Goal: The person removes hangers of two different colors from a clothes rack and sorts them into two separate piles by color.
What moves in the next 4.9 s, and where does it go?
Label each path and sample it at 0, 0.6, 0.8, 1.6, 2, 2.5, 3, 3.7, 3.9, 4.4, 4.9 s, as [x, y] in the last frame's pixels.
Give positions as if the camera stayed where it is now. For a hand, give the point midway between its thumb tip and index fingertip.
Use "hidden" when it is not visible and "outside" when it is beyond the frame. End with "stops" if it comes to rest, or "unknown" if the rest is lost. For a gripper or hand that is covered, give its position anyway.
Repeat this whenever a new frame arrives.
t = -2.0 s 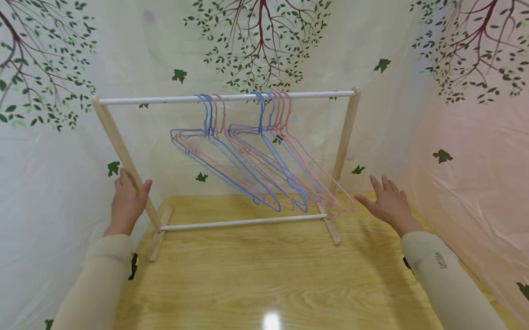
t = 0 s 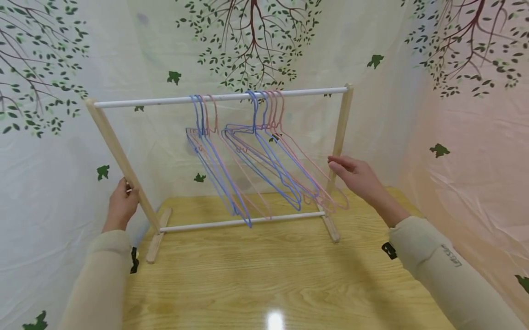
pink wire hanger: [299, 159] [299, 159] [299, 159] [296, 156] [297, 146] [310, 144] [327, 155] [337, 165] [339, 165] [342, 172] [344, 183]
right hand: [330, 161] [320, 168] [319, 170] [323, 166] [330, 158] [348, 161] [370, 174] [380, 185] [382, 186] [387, 193] [389, 201]

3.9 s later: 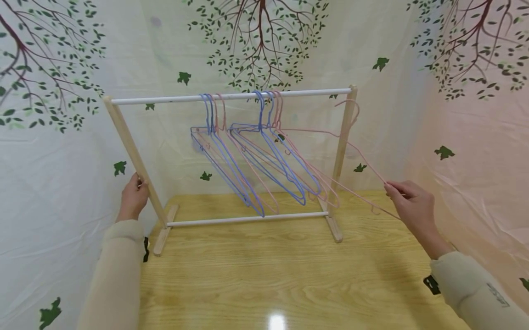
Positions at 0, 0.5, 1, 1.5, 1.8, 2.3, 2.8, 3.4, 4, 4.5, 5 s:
pink wire hanger: [343, 165] [346, 172] [348, 183] [360, 168] [370, 165] [396, 171] [453, 162] [404, 194] [399, 231] [383, 234] [383, 234]
right hand: [386, 186] [390, 193] [392, 200] [408, 193] [419, 193] [447, 202] [493, 208] [443, 224] [428, 244] [426, 238] [404, 217]

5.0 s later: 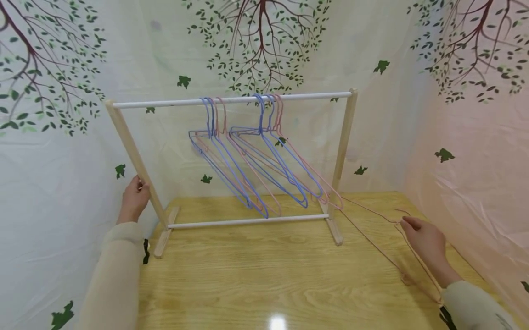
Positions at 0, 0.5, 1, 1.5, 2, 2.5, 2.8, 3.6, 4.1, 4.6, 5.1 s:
pink wire hanger: [294, 164] [294, 164] [294, 164] [294, 164] [294, 164] [294, 164] [294, 162] [294, 157] [302, 143] [319, 145] [333, 152]
right hand: [404, 219] [384, 197] [364, 175] [342, 164] [321, 159] [308, 160] [303, 158] [309, 154] [322, 148] [340, 152] [355, 162]

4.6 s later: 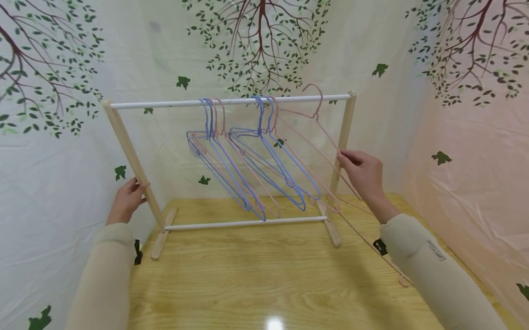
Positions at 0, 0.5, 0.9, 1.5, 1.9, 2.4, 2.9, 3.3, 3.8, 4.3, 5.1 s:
pink wire hanger: [318, 147] [333, 154] [345, 160] [371, 174] [399, 180] [421, 181] [394, 203] [375, 226] [379, 237] stops
right hand: [339, 154] [355, 164] [368, 173] [400, 193] [428, 204] [444, 209] [417, 222] [395, 233] [394, 238] [403, 233] [384, 204]

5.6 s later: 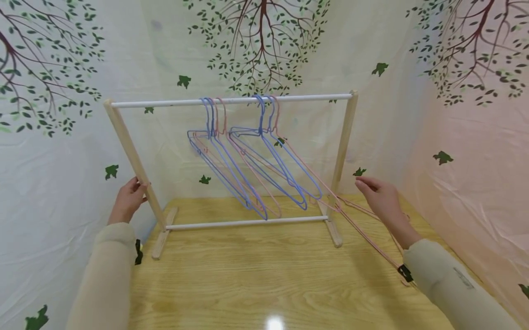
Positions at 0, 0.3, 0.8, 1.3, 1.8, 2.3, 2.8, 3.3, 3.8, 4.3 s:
pink wire hanger: [291, 165] [291, 165] [291, 165] [291, 164] [293, 155] [306, 150] [322, 152] [335, 164] [354, 184] [378, 196]
right hand: [357, 180] [336, 168] [311, 169] [311, 170] [319, 164] [336, 164] [353, 170] [370, 189] [393, 210] [421, 228]

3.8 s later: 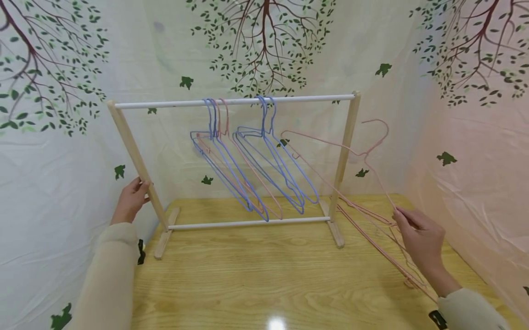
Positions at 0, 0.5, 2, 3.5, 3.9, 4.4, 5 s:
pink wire hanger: [357, 185] [382, 197] [397, 224] [388, 238] [388, 238] hidden hidden
right hand: [396, 211] [426, 229] [433, 252] [397, 217] [349, 180] [299, 159] [296, 158]

